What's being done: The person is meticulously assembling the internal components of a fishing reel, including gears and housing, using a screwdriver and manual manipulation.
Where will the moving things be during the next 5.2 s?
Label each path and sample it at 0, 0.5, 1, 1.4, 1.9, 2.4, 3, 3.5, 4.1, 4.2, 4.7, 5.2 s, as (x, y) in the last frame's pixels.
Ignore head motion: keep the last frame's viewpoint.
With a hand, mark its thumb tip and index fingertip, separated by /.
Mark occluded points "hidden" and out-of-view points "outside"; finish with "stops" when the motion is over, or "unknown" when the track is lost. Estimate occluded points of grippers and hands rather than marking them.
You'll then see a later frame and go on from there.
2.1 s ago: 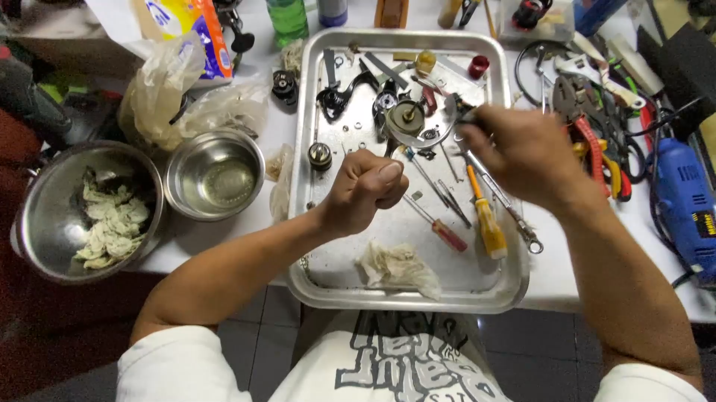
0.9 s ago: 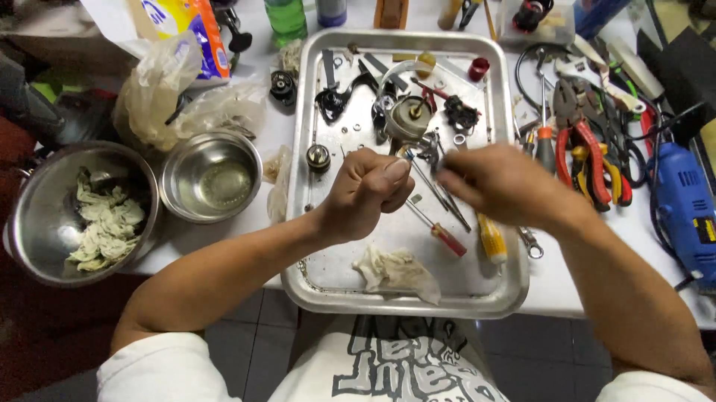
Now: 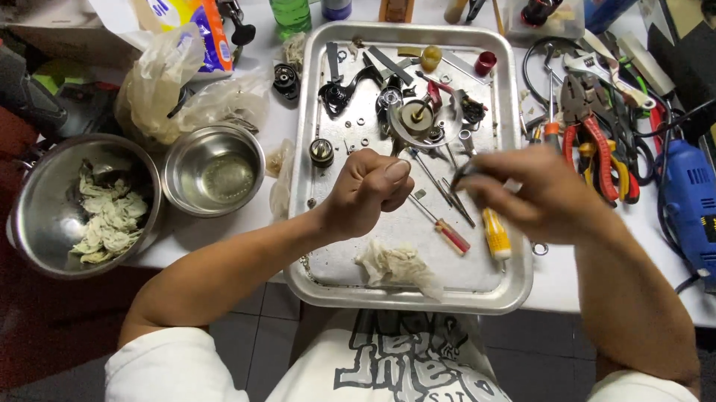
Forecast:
silver spinning fishing reel with crank handle: (414, 118) (414, 117) (414, 119) (416, 115) (409, 111) (409, 117) (417, 134) (409, 136) (404, 134) (407, 134) stops
left hand: (401, 170)/(368, 193) (402, 164)/(372, 204) (401, 170)/(368, 191) (405, 169)/(371, 191) (399, 156)/(368, 192) (404, 161)/(373, 193) (411, 181)/(377, 207) (405, 177)/(372, 202) (402, 179)/(368, 206) (400, 185)/(369, 212) (402, 189)/(372, 217) (403, 190)/(372, 219)
right hand: (467, 188)/(462, 195) (458, 160)/(464, 169) (464, 197)/(462, 197) (462, 154)/(459, 149) (479, 126)/(478, 121) (426, 191)/(440, 191) (466, 136)/(460, 131) (468, 155)/(464, 146) (426, 203)/(429, 201) (463, 182)/(457, 187) (437, 182)/(436, 175) (476, 167)/(470, 179)

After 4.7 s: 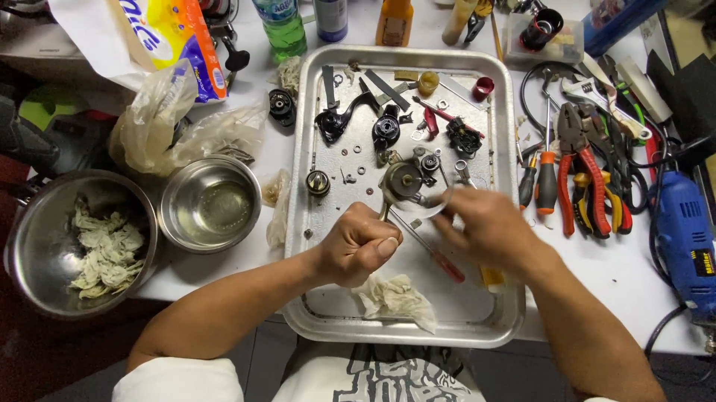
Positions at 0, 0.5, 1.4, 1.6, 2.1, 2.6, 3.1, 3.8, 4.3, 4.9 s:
right hand: (430, 219)/(430, 211) (469, 213)/(463, 222) (427, 255)/(435, 265) (442, 203)/(445, 211) (455, 249)/(452, 251) (432, 221)/(439, 219) (438, 259)/(436, 260) (473, 205)/(463, 215) (444, 197)/(441, 205) (471, 199)/(459, 209)

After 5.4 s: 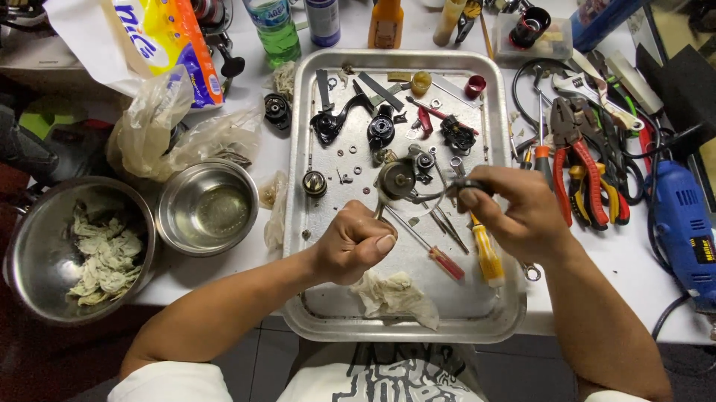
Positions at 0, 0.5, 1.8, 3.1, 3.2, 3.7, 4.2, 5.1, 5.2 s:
right hand: (463, 191)/(454, 202) (453, 184)/(449, 175) (414, 255)/(418, 252) (450, 183)/(448, 181) (422, 231)/(432, 232) (465, 213)/(454, 209) (423, 220)/(425, 223) (459, 181)/(456, 187) (419, 215)/(426, 214)

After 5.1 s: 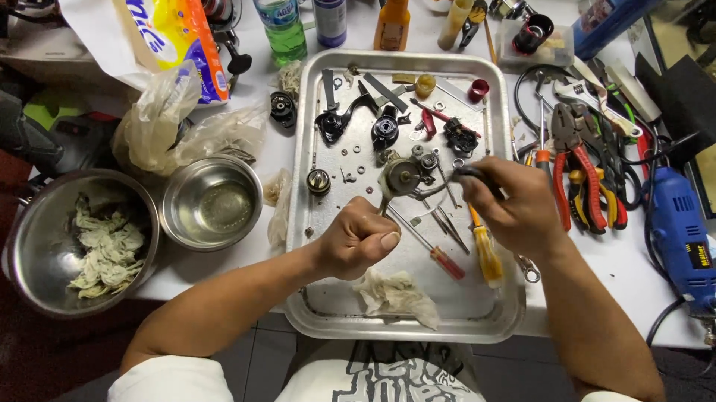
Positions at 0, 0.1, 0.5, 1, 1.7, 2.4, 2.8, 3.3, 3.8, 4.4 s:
left hand: (397, 234)/(362, 257) (395, 228)/(361, 251) (396, 225)/(362, 250) (395, 224)/(364, 248) (393, 222)/(359, 246) (392, 221)/(358, 247) (393, 224)/(359, 249) (393, 217)/(359, 246) (399, 224)/(388, 241) (379, 236)/(370, 231)
right hand: (463, 182)/(460, 187) (423, 215)/(429, 213) (413, 246)/(427, 245) (463, 185)/(460, 190) (441, 190)/(446, 193) (424, 218)/(430, 221) (423, 247)/(429, 253) (436, 198)/(440, 198) (456, 180)/(449, 186) outside

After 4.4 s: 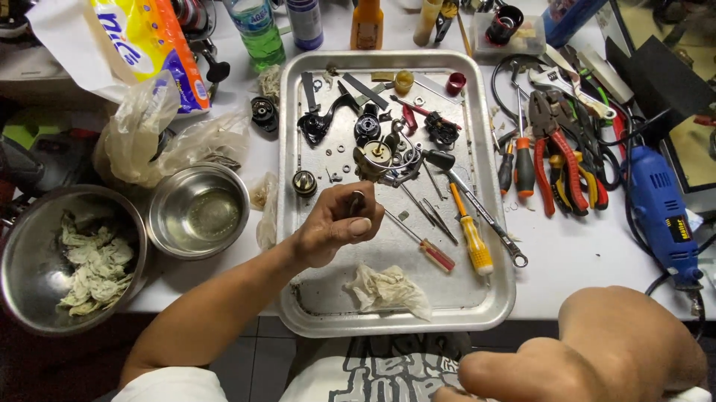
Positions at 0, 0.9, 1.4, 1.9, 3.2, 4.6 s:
silver spinning fishing reel with crank handle: (380, 159) (375, 162) (375, 159) (388, 180) (367, 154) (372, 161)
left hand: (365, 230)/(358, 226) (363, 197)/(355, 231) (366, 208)/(354, 238) (410, 253)/(388, 253) (368, 224)/(349, 245) (374, 216)/(363, 242)
right hand: outside (397, 229)/(408, 221) (408, 208)/(412, 200) (439, 183)/(431, 159) (429, 206)/(414, 184) (436, 217)/(432, 212)

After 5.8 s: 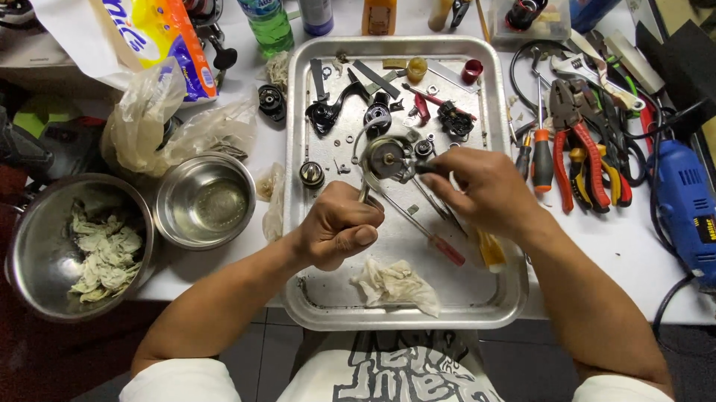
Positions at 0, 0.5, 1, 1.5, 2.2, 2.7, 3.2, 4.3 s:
silver spinning fishing reel with crank handle: (387, 159) (385, 164) (363, 216) (358, 230) (352, 228) (348, 232) (352, 231) (420, 206)
small dark washer: hidden hidden (364, 183) (364, 183) (364, 183) hidden hidden (459, 184)
left hand: (377, 231)/(348, 250) (373, 226)/(354, 246) (364, 275)/(361, 266) (348, 279)/(339, 272) (347, 291)/(343, 269) (353, 288)/(343, 213) (343, 257)/(351, 206) (427, 232)/(420, 182)
right hand: (425, 178)/(428, 173) (446, 217)/(449, 229) (417, 236)/(435, 228) (414, 253)/(423, 248) (406, 203)/(410, 193) (369, 185)/(367, 177) (374, 182)/(375, 183) (467, 186)/(461, 176)

